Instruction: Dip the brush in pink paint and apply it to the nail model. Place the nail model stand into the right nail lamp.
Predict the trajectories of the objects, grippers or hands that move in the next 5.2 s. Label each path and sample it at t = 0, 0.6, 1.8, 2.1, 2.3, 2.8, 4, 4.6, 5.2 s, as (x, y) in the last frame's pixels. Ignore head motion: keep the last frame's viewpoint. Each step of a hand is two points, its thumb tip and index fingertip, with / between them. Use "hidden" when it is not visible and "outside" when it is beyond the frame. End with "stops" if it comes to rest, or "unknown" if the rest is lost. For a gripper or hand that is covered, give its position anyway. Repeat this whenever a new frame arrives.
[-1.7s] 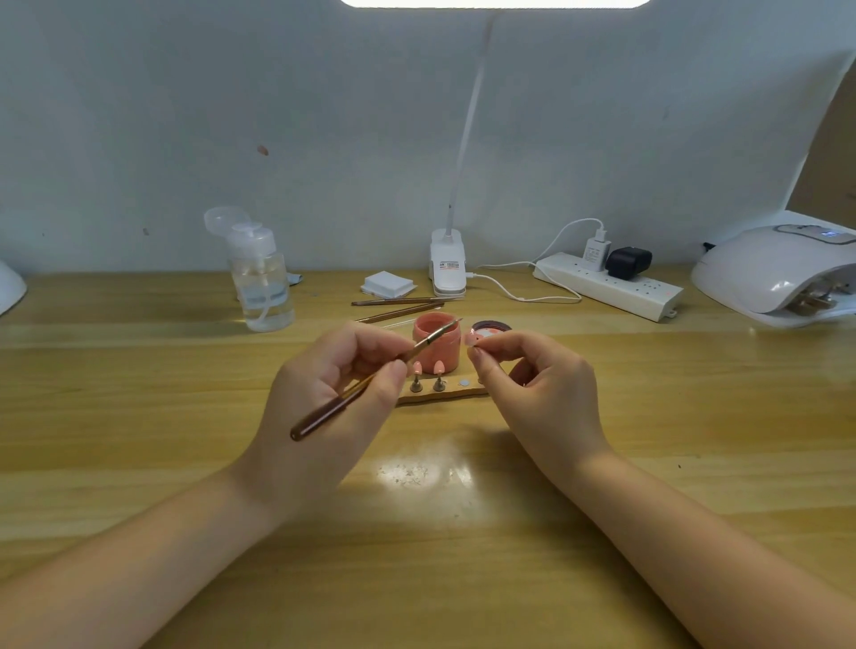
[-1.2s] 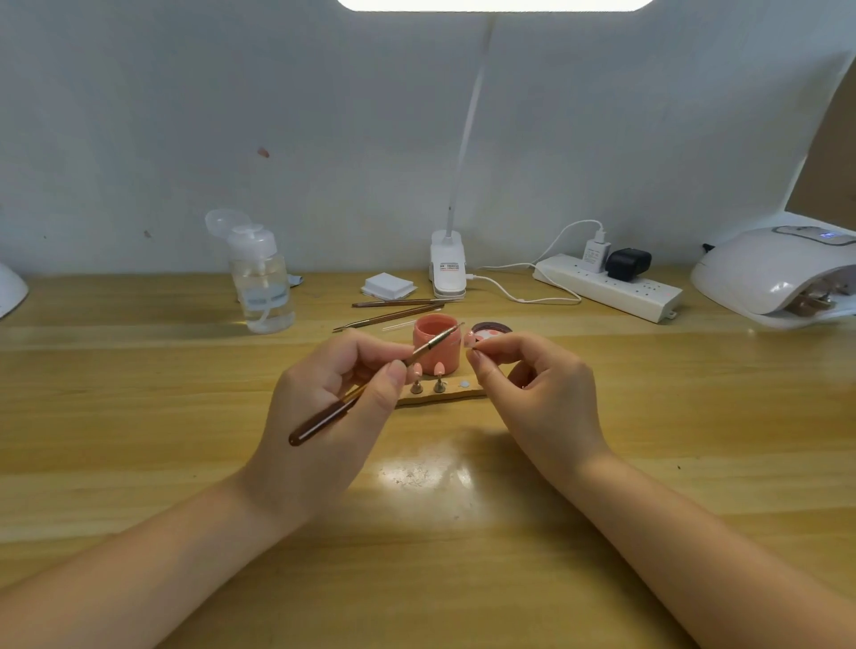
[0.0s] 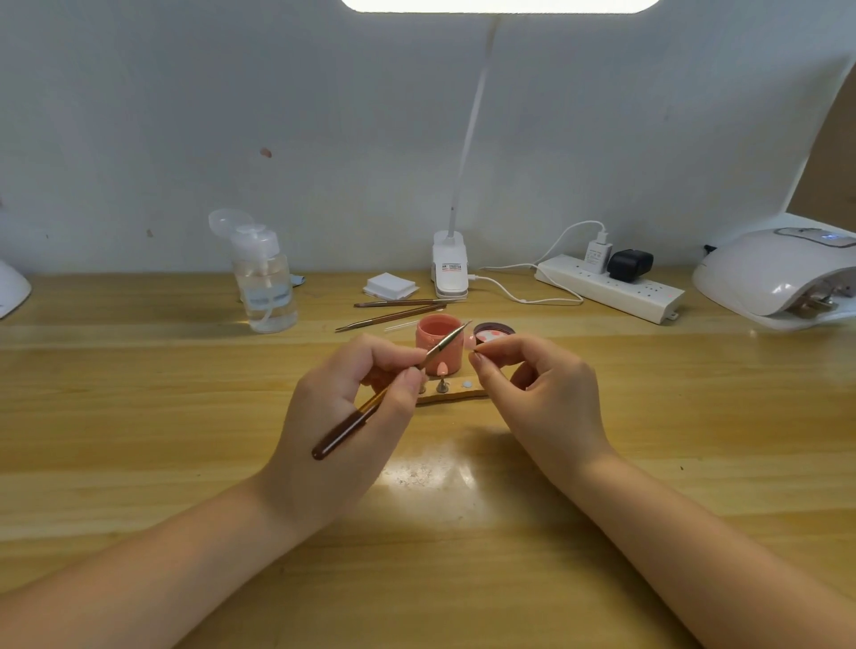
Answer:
brown-handled nail brush: (392, 388) (381, 398) (366, 377) (369, 382) (370, 384) (358, 378) (695, 334) stops
wooden stand with pink nail tips: (445, 395) (445, 395) (445, 395) (445, 395) (442, 393) (438, 400) outside outside (834, 293)
pink nail tip on metal holder: (473, 347) (475, 346) (467, 381) (465, 380) (465, 380) (465, 392) hidden hidden hidden
left hand: (419, 369)/(433, 359) (409, 373)/(426, 371) (386, 353)/(399, 346) (391, 362)/(404, 352) (391, 365)/(403, 357) (382, 359)/(394, 349) (705, 320)/(720, 325) stops
right hand: (474, 360)/(473, 349) (477, 358)/(476, 349) (465, 372)/(471, 379) (497, 377)/(526, 386) (490, 385)/(501, 374) (474, 404)/(493, 398) outside outside outside

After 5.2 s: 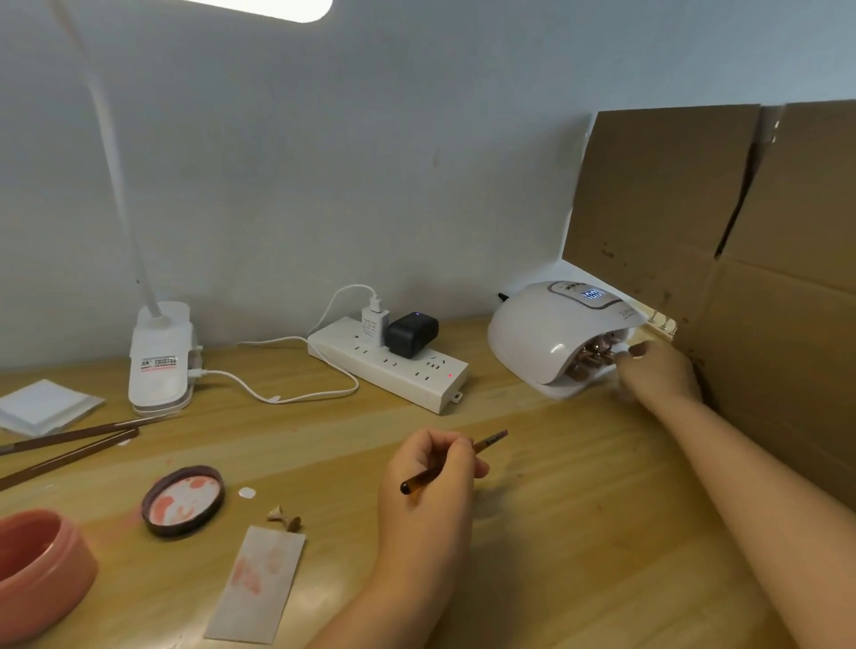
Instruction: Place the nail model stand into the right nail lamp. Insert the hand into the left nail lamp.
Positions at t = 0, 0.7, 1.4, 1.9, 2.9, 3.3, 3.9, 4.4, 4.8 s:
brown-handled nail brush: (455, 460) (450, 459) (450, 458) (417, 470) outside outside outside outside hidden
left hand: (464, 435)/(480, 448) (459, 435)/(475, 448) (457, 438)/(473, 450) (427, 448)/(443, 464) unknown
right hand: (622, 355)/(620, 358) (585, 288)/(561, 279) (583, 316)/(593, 293) (503, 429)/(526, 466) outside outside outside outside unknown

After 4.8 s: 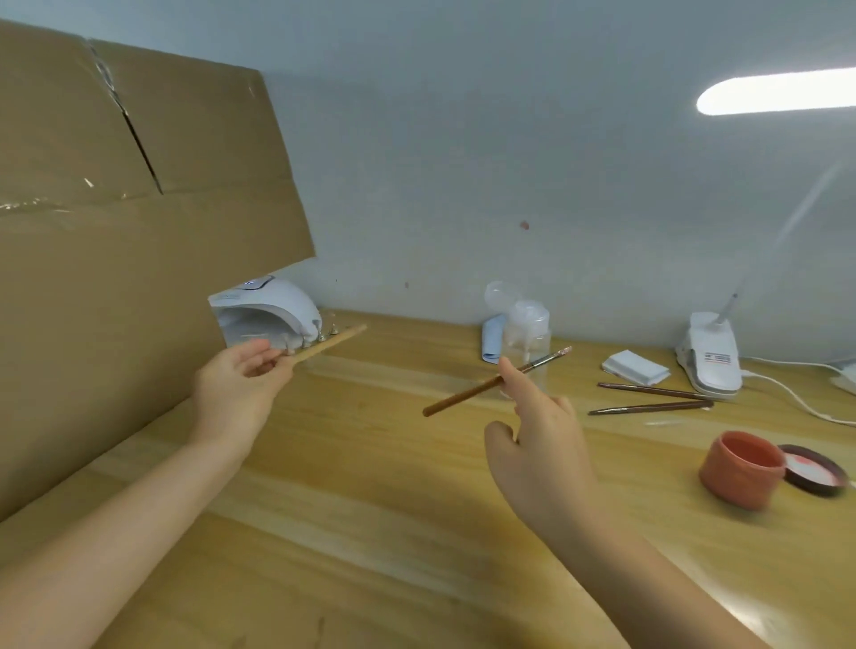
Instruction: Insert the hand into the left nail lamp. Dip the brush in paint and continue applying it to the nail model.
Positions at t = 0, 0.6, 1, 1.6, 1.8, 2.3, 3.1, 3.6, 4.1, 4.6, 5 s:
brown-handled nail brush: (498, 380) (556, 419) (549, 422) (554, 422) (562, 434) (563, 435) (567, 431) (747, 416) (717, 489) (633, 425) (627, 406)
wooden stand with clear nail tips: (318, 347) (460, 447) (460, 447) (460, 447) (460, 447) (460, 447) (468, 447) (690, 531) (715, 534) stops
clear nail tip on metal holder: hidden (314, 368) (314, 368) (383, 346) (483, 379) (494, 402) (513, 441) (757, 534) (775, 536) (795, 538) (795, 538)
left hand: (289, 357)/(269, 340) (400, 414)/(401, 397) (301, 367)/(317, 350) (388, 349)/(384, 352) (473, 377)/(470, 377) (509, 437)/(496, 427) (428, 448)/(433, 434) (640, 519)/(635, 492) (767, 535)/(732, 486) (635, 410)/(653, 404) (635, 402)/(660, 398)
right hand: (499, 412)/(504, 339) (567, 459)/(556, 389) (564, 471)/(547, 402) (564, 462)/(553, 395) (577, 462)/(551, 408) (580, 461)/(555, 412) (585, 452)/(556, 402) (794, 425)/(731, 384) (768, 509)/(696, 429) (818, 464)/(806, 466) (843, 519)/(814, 523)

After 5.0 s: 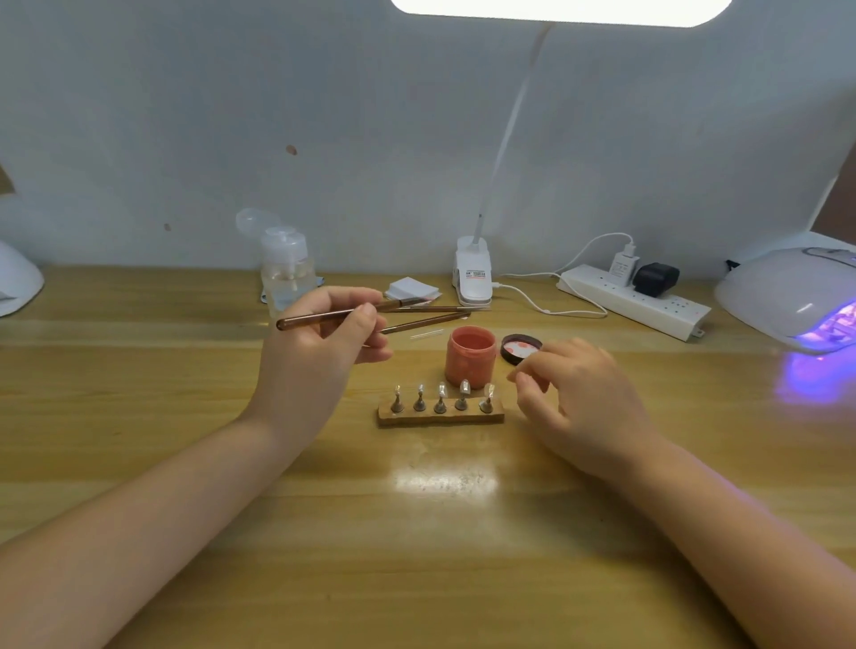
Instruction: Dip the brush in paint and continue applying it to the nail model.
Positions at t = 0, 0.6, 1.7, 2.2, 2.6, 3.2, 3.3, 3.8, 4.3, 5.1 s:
brown-handled nail brush: (353, 312) (446, 279) (397, 308) (430, 400) (429, 412) (431, 413) (427, 412) (427, 407) (410, 351) (424, 282)
clear nail tip on metal holder: (487, 399) (490, 396) (504, 365) stops
left hand: (362, 308)/(380, 300) (452, 273)/(452, 291) (424, 303)/(429, 291) (454, 384)/(468, 364) (450, 394)/(467, 386) (453, 393)/(470, 390) (447, 389)/(468, 385) (448, 384)/(463, 383) (431, 331)/(447, 347) (427, 282)/(438, 297)
right hand: (516, 376)/(511, 388) (478, 404)/(477, 398) (502, 375)/(498, 375) (502, 370)/(498, 363) (506, 370)/(504, 364) (506, 374)/(502, 365) stops

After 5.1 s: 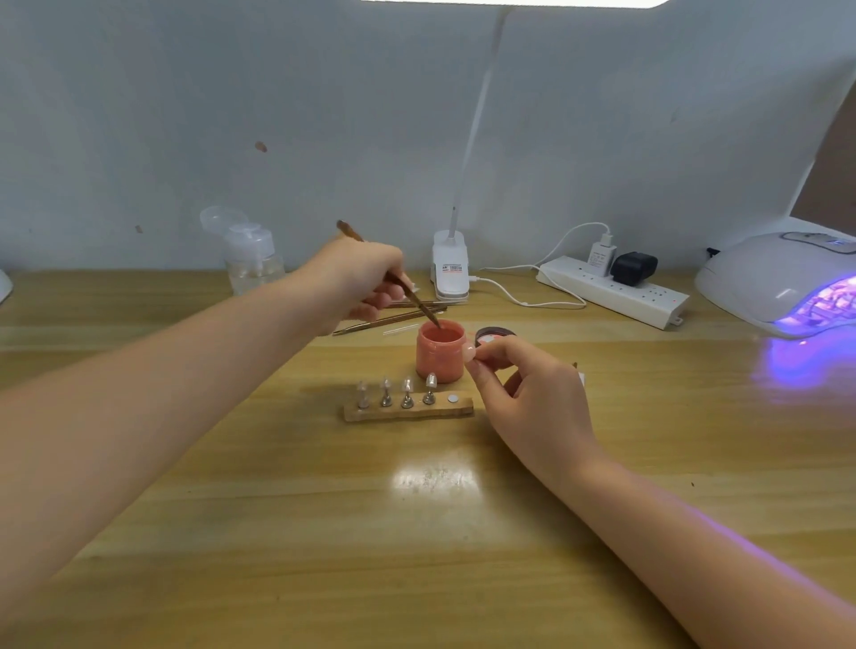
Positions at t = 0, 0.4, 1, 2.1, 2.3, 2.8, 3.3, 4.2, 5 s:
brown-handled nail brush: (391, 276) (345, 292) (387, 404) (380, 405) (372, 389) (370, 404) (410, 273) (334, 287) (382, 393)
left hand: (393, 275)/(406, 290) (355, 278)/(376, 291) (408, 391)/(428, 378) (400, 385)/(421, 379) (389, 374)/(413, 367) (391, 385)/(415, 385) (417, 273)/(424, 292) (340, 282)/(364, 293) (405, 373)/(427, 364)

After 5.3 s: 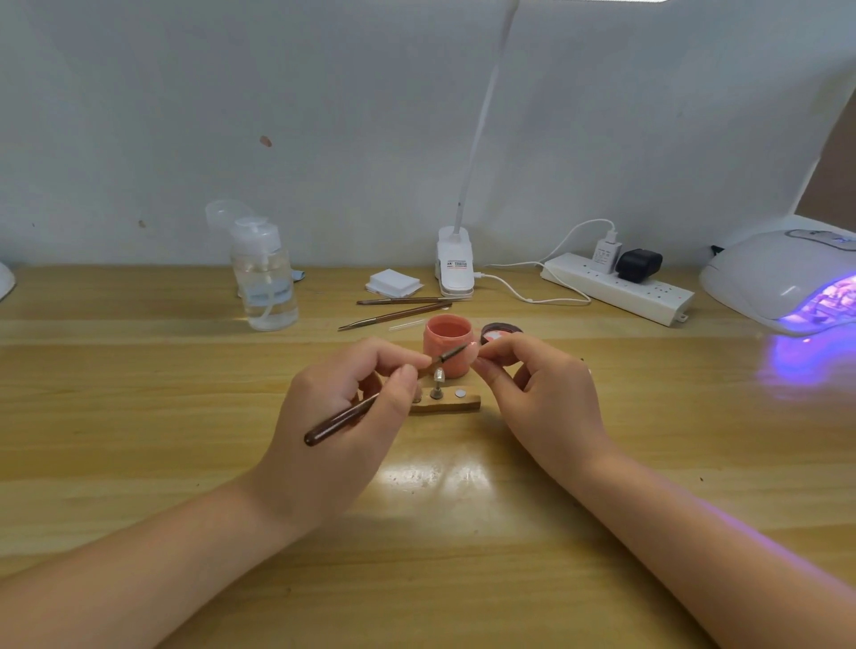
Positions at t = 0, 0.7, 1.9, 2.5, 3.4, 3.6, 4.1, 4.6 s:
brown-handled nail brush: (389, 392) (396, 390) (385, 283) (426, 281) (345, 302) (337, 295) (395, 391) (390, 391)
left hand: (410, 369)/(434, 366) (418, 371)/(434, 369) (397, 272)/(418, 291) (429, 284)/(442, 302) (347, 295)/(366, 301) (343, 271)/(369, 281) (417, 377)/(436, 358) (409, 370)/(428, 364)

